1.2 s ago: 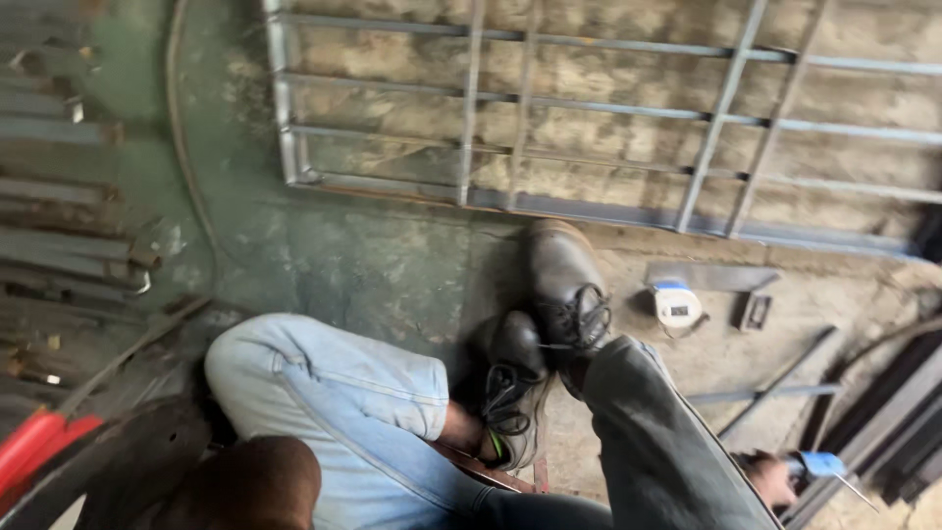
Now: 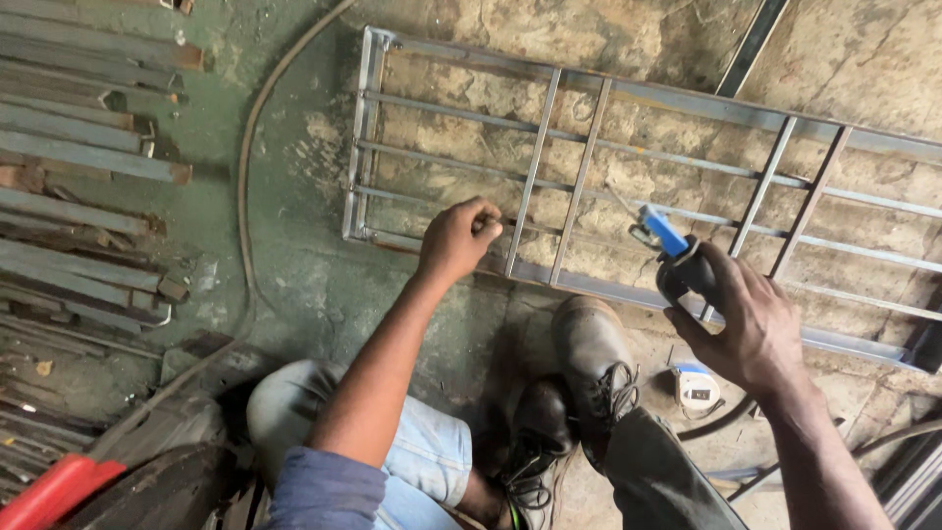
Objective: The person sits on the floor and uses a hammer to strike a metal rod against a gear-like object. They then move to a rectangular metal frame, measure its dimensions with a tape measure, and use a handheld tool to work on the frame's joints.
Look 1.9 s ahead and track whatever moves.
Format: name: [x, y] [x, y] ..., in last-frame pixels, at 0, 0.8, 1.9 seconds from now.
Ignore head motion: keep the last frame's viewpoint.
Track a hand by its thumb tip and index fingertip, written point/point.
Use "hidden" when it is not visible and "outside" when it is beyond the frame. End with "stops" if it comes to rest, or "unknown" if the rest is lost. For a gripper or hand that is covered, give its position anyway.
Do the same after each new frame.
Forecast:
blue and black welding electrode holder: [674, 246] [593, 320] [584, 312]
left hand: [501, 229]/[494, 214] [544, 144]/[530, 116] [545, 137]/[542, 122]
right hand: [675, 314]/[710, 245] [605, 383]/[618, 315] [592, 369]/[607, 307]

